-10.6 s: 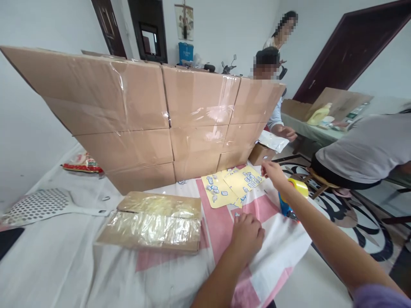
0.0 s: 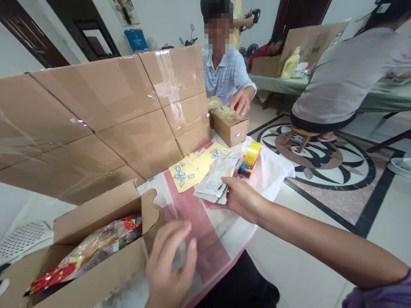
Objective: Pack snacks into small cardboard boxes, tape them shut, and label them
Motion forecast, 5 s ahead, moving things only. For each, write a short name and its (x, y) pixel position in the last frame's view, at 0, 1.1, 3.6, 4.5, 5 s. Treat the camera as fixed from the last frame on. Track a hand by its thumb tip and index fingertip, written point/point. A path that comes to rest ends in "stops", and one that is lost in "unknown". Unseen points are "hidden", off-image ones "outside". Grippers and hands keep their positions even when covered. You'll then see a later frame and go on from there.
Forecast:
stack of flat silver-white packets: (216, 179) (215, 192) (209, 199) (209, 188) (211, 189)
right hand: (219, 179)/(211, 178) (219, 194)/(219, 198) unknown

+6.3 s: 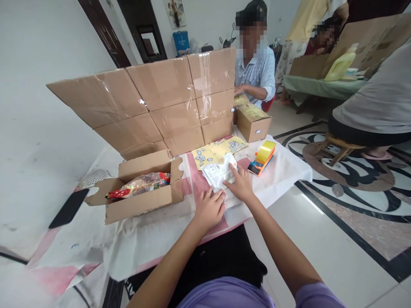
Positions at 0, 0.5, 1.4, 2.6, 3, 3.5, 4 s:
stack of flat silver-white packets: (220, 174) (219, 174) (222, 170) (224, 173) (227, 172) (225, 184) (224, 190)
left hand: (225, 203)/(226, 194) (230, 203)/(228, 193) (213, 185)/(215, 179) (210, 180)/(213, 183) (212, 175)/(215, 177) (210, 178)/(212, 180) (206, 179)/(211, 181)
right hand: (225, 181)/(231, 164) (227, 181)/(231, 164) (234, 170)/(234, 163) (236, 174)/(235, 168) (241, 170)/(237, 168) (235, 182)/(233, 180) (235, 181)/(234, 182)

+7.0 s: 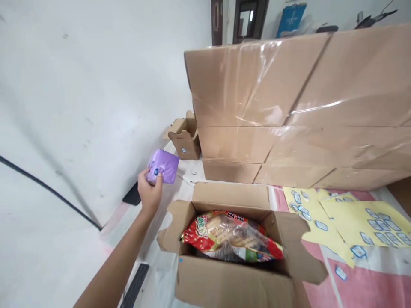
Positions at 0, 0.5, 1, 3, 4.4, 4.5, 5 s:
small cardboard box with tabbed flaps: (232, 248) (230, 251) (229, 253) (230, 231) stops

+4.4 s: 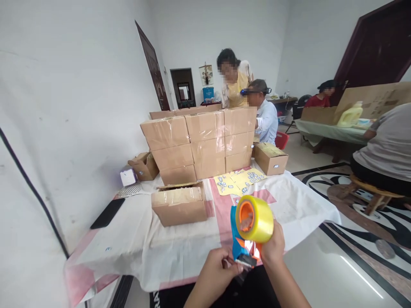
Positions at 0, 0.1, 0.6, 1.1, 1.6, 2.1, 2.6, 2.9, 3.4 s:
orange and blue tape dispenser with yellow roll: (250, 229) (254, 238) (264, 234) (258, 193) (255, 191) stops
short strip of clear tape: hidden hidden hidden hidden (179, 194) (184, 181) (180, 189) (180, 192) hidden
left hand: (241, 269)/(239, 269) (242, 270)/(241, 274) (181, 213)/(182, 214) (168, 183)/(168, 186) (177, 194)/(180, 195) (174, 191)/(178, 190) (173, 195)/(177, 189) (179, 203)/(181, 199) (179, 215)/(178, 207)
right hand: (268, 215)/(259, 228) (270, 223)/(256, 239) (284, 215)/(263, 221) (256, 191)/(265, 189) (179, 191)/(182, 195) (184, 177)/(188, 183) (179, 189)/(182, 190) (181, 190)/(186, 181) (252, 207)/(257, 204)

